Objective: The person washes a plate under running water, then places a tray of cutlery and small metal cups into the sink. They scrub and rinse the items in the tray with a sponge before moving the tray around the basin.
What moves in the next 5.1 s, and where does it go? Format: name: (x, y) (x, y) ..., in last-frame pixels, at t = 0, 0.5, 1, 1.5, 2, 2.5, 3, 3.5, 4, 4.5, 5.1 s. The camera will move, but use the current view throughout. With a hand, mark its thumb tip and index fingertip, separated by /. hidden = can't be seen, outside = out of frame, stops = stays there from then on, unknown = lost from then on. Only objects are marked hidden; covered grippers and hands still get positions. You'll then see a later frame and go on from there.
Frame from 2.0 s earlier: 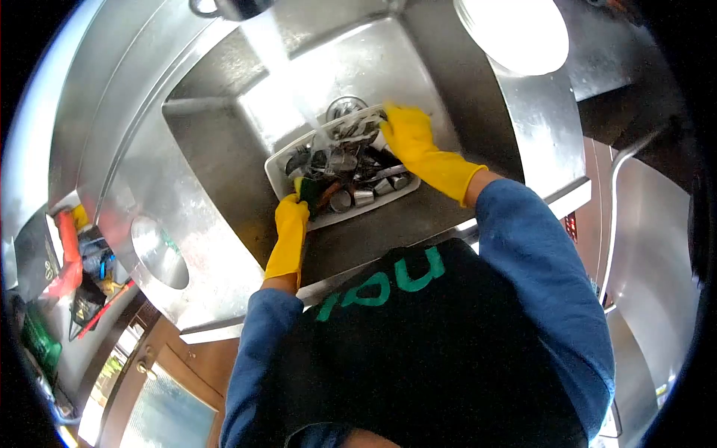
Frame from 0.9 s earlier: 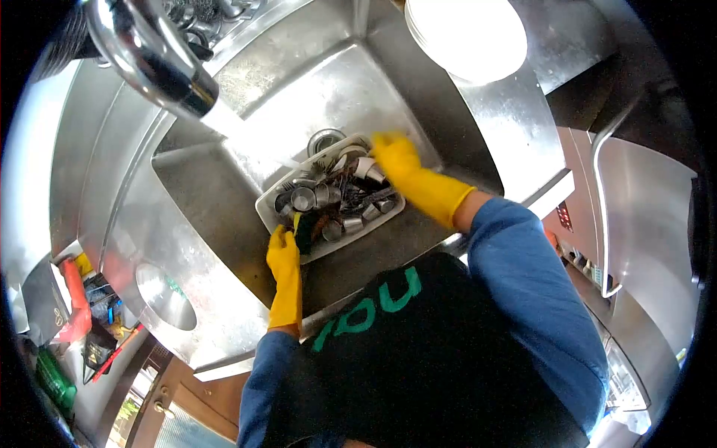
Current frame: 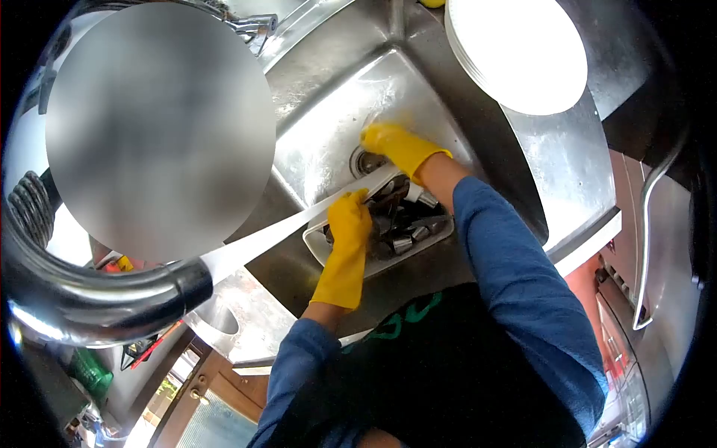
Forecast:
white plastic tray of cutlery and metal cups: (379, 224) (381, 223) (380, 215) (383, 212) (394, 202) stops
left hand: (360, 204)/(365, 189) (363, 203)/(366, 189) (360, 202)/(356, 187) (333, 201)/(332, 182) (323, 209)/(319, 199) (322, 207)/(320, 201) (305, 215)/(289, 206) (234, 257)/(212, 254) (233, 263)/(211, 260) (240, 251)/(214, 252) (203, 301)/(189, 305)
right hand: (366, 135)/(366, 133) (358, 155)/(360, 151) (267, 45)/(263, 16) (270, 34)/(271, 11) (280, 38)/(271, 17) (277, 32)/(277, 17) (375, 153)/(373, 156) (373, 151)/(372, 156) (377, 170)/(369, 176) (196, 318)/(205, 314) (338, 161)/(329, 156)

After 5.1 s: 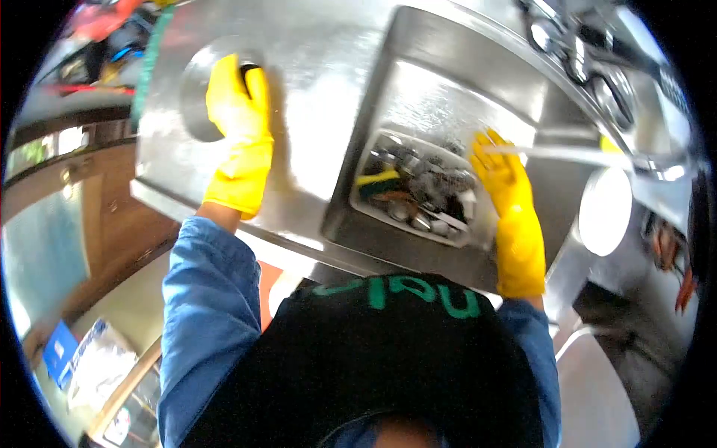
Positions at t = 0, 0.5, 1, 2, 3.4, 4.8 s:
left hand: (263, 70)/(238, 56) (250, 77)/(242, 70) (423, 136)/(427, 121) (409, 150)/(410, 148) (408, 148)/(411, 143) (420, 167)/(420, 169)
right hand: (511, 145)/(489, 131) (503, 160)/(489, 155) (466, 147)/(468, 142) (426, 162)/(429, 160) (460, 153)/(455, 155) (467, 167)/(468, 166)

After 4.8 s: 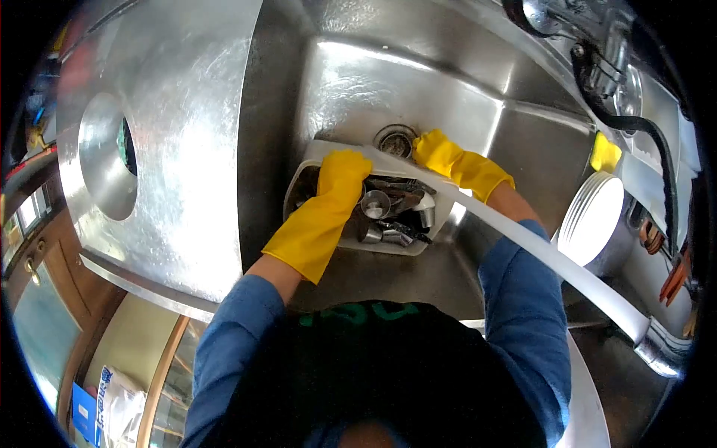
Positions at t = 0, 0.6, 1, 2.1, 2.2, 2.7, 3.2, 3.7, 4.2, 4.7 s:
round metal drain strainer: (397, 142) (396, 143) (396, 143) (103, 283) (81, 222) (96, 166) (122, 198) (439, 159) (394, 135) (392, 139)
left hand: (361, 171)/(361, 173) (368, 183)/(370, 181) (367, 185)/(368, 182) (87, 282)/(96, 217) (63, 218)/(53, 200) (110, 157)/(90, 152) (86, 170)/(125, 135) (271, 163)/(239, 105) (250, 126)/(228, 83) (364, 161)/(363, 157)
right hand: (421, 156)/(422, 154) (407, 150)/(412, 150) (413, 148)/(414, 143) (216, 346)/(147, 348) (233, 313)/(178, 288) (294, 282)/(270, 244) (311, 266)/(311, 222) (446, 152)/(454, 148) (404, 128)/(408, 130) (401, 136)/(404, 130)

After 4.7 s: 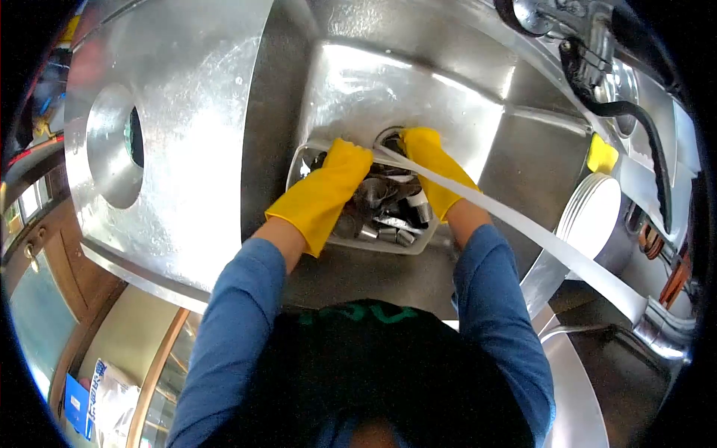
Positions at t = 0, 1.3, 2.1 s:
white plastic tray of cutlery and metal cups: (365, 198) (369, 195) (378, 179)
left hand: (365, 162)/(364, 158) (365, 155)/(365, 154) (351, 123)/(359, 110)
right hand: (401, 139)/(405, 134) (388, 77)/(375, 56) (559, 122)/(574, 110)

